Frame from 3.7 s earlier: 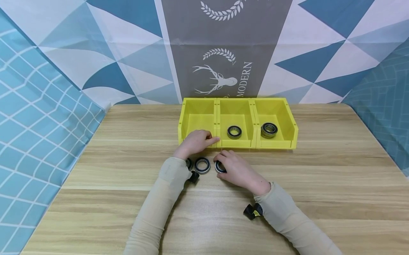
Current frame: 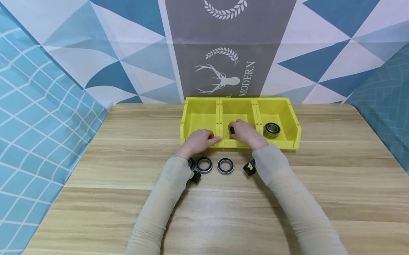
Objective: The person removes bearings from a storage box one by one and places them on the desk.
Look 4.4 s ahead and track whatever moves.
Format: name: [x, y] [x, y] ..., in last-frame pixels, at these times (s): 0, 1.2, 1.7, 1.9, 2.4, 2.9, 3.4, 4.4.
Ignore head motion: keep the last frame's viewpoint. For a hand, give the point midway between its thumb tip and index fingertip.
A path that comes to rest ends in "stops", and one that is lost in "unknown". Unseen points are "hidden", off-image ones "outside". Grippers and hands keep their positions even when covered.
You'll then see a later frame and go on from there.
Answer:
black and silver ball bearing: [233, 130] [233, 128] [234, 127] [234, 127] [239, 135] [244, 148] [244, 160] [244, 164]
right hand: [226, 132] [227, 127] [225, 127] [226, 127] [229, 134] [235, 147] [234, 161] [234, 166]

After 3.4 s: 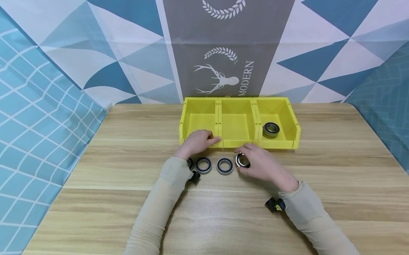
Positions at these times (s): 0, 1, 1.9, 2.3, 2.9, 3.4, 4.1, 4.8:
right hand: [233, 161] [233, 167] [232, 166] [243, 152] [269, 128] [266, 123] stops

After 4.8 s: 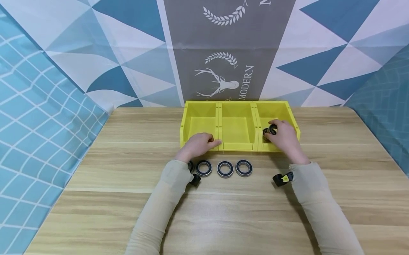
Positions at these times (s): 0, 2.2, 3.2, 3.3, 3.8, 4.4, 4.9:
black and silver ball bearing: [273, 129] [268, 164] [265, 166] stops
right hand: [266, 128] [260, 167] [257, 170] stops

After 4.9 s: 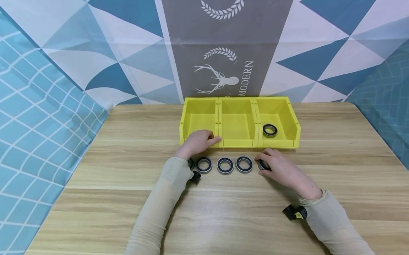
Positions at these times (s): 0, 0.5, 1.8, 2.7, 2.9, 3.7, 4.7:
right hand: [255, 166] [254, 166] [269, 126] [261, 129] [261, 130] [262, 128] [267, 126]

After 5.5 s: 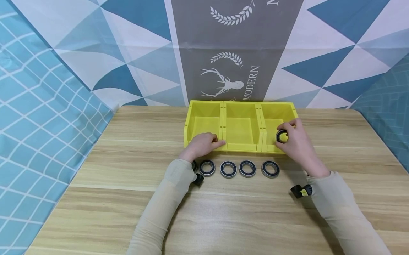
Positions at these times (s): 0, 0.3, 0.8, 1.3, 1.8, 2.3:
black and silver ball bearing: [283, 137] [284, 141] [288, 153] [290, 166] [288, 169] [287, 170]
right hand: [276, 137] [277, 140] [280, 152] [283, 167] [282, 172] [279, 171]

